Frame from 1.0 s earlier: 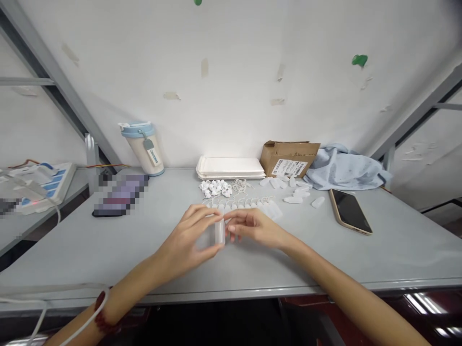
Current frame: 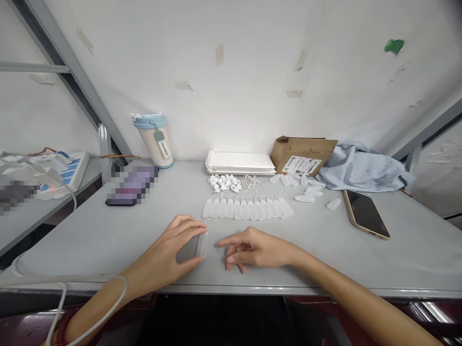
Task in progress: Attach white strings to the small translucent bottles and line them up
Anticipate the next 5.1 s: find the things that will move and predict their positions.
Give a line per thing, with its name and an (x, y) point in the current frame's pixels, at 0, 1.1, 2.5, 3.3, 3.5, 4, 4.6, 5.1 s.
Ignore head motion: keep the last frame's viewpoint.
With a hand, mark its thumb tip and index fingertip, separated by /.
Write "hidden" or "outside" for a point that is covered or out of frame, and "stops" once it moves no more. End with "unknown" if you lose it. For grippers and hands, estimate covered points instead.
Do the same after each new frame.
small translucent bottle: (305, 199) (305, 199) (305, 199) (305, 199) (305, 197) (301, 197) (255, 195) (248, 200)
short white string: hidden hidden hidden (246, 168) (234, 172) (220, 176) (238, 191) (239, 194)
left hand: (200, 254)/(209, 232) (200, 251)/(209, 228) (239, 179)/(242, 182) (242, 166)/(242, 168) (234, 171)/(231, 172) (221, 178)/(220, 179) (239, 192)/(237, 192) (242, 194)/(240, 196)
right hand: (230, 260)/(211, 246) (231, 254)/(216, 241) (297, 181)/(291, 182) (308, 189)/(300, 189) (309, 196)/(299, 193) (306, 201)/(297, 197) (255, 196)/(248, 187) (248, 204)/(239, 195)

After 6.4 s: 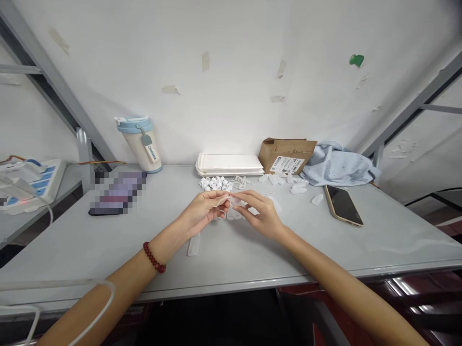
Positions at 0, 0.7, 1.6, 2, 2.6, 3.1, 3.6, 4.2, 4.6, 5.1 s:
small translucent bottle: (237, 202) (236, 201) (235, 200) (234, 202) (235, 208) (218, 238) (203, 249) (205, 244) stops
short white string: (228, 197) (231, 195) (232, 193) (231, 194) (236, 194) hidden hidden hidden (208, 223) (210, 222)
left hand: (230, 198)/(232, 198) (231, 197)/(232, 199) (236, 198)/(235, 200) (236, 201)/(232, 202) (237, 219)/(244, 195) (221, 255)/(227, 228) (205, 265)/(209, 242) (202, 259)/(209, 233) (199, 259)/(202, 231) (204, 263)/(208, 229)
right hand: (238, 207)/(228, 196) (237, 206)/(230, 196) (236, 207)/(230, 194) (235, 209)/(231, 199) (238, 203)/(229, 198) (224, 240)/(215, 239) (219, 253)/(210, 247) (220, 257)/(208, 242) (215, 255)/(206, 240) (212, 259)/(206, 238)

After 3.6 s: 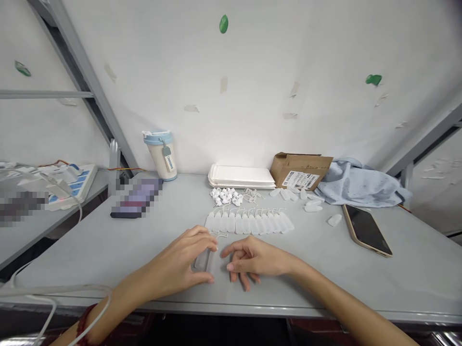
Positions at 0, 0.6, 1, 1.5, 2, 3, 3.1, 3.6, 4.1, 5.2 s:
left hand: (212, 279)/(217, 255) (209, 273)/(218, 245) (206, 271)/(211, 242) (210, 277)/(217, 241) (209, 271)/(215, 242) (212, 274)/(211, 238) (212, 276)/(212, 237) (212, 268)/(216, 240) (201, 270)/(210, 235) (207, 269)/(209, 240)
right hand: (226, 268)/(218, 261) (227, 272)/(215, 254) (223, 270)/(214, 252) (220, 274)/(214, 250) (219, 276)/(213, 250) (220, 277)/(213, 251) (220, 278)/(213, 251) (221, 278)/(213, 251) (218, 274)/(216, 240) (215, 275)/(216, 249)

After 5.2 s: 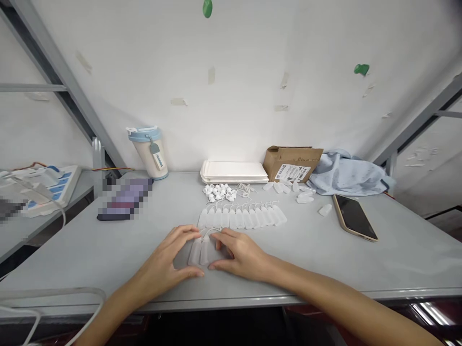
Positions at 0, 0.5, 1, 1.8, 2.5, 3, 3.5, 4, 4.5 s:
small translucent bottle: (325, 210) (325, 210) (329, 212) (336, 215) (331, 217) (258, 200) (231, 215) (236, 214) (238, 212)
short white string: hidden hidden (247, 188) (242, 176) (204, 187) (216, 195) (227, 207) (233, 206) (234, 209)
left hand: (201, 266)/(202, 238) (237, 192)/(240, 194) (245, 190)/(247, 197) (238, 177)/(240, 178) (203, 188)/(204, 188) (215, 196)/(215, 196) (224, 208)/(230, 209) (226, 213)/(236, 209) (227, 219)/(237, 218)
right hand: (210, 272)/(210, 246) (261, 193)/(258, 191) (319, 196)/(313, 194) (327, 208)/(328, 206) (322, 212)/(331, 210) (255, 197)/(257, 196) (230, 222)/(227, 219) (232, 218)/(228, 214) (234, 218)/(232, 204)

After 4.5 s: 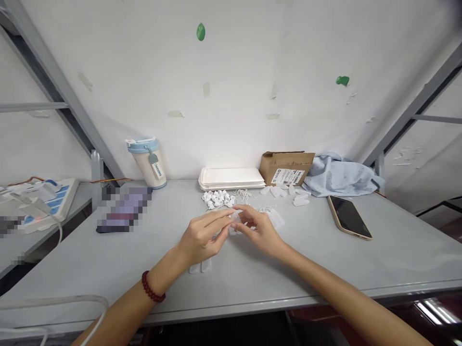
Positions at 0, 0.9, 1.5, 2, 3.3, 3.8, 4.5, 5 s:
small translucent bottle: (236, 217) (234, 221) (232, 222) (235, 221) (237, 221) (227, 250) (216, 260) (216, 259)
short white string: (232, 214) (229, 215) (225, 214) (229, 211) (236, 210) (228, 230) hidden hidden
left hand: (227, 225)/(236, 223) (232, 217)/(232, 219) (232, 219)/(236, 215) (228, 219)/(232, 214) (239, 236)/(241, 216) (224, 259)/(231, 235) (212, 269)/(220, 251) (213, 268)/(220, 249)
right hand: (233, 224)/(231, 210) (231, 229)/(232, 215) (230, 231)/(231, 218) (230, 231)/(232, 216) (235, 221)/(236, 215) (228, 239)/(229, 242) (225, 263)/(221, 261) (225, 263)/(220, 259)

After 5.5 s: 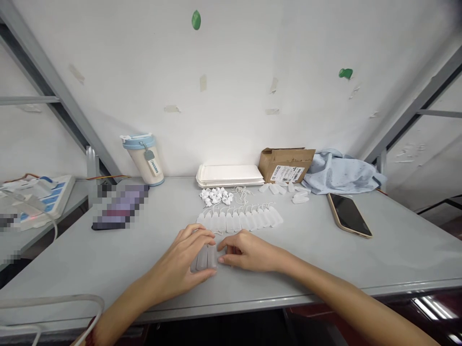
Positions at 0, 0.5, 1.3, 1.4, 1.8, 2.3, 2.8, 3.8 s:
small translucent bottle: (300, 199) (300, 199) (300, 199) (300, 199) (303, 198) (300, 201) (276, 190) (236, 212)
short white string: hidden hidden hidden hidden (247, 190) (220, 193) (220, 198) (232, 207)
left hand: (210, 267)/(216, 247) (211, 269)/(217, 248) (244, 199)/(239, 204) (244, 201)/(239, 202) (243, 197)/(243, 202) (219, 195)/(220, 196) (219, 201)/(222, 202) (228, 211)/(237, 208)
right hand: (220, 262)/(216, 257) (220, 262)/(217, 257) (296, 181)/(292, 183) (306, 184)/(301, 185) (312, 195)/(303, 191) (299, 196)/(299, 203) (276, 194)/(273, 193) (237, 218)/(233, 204)

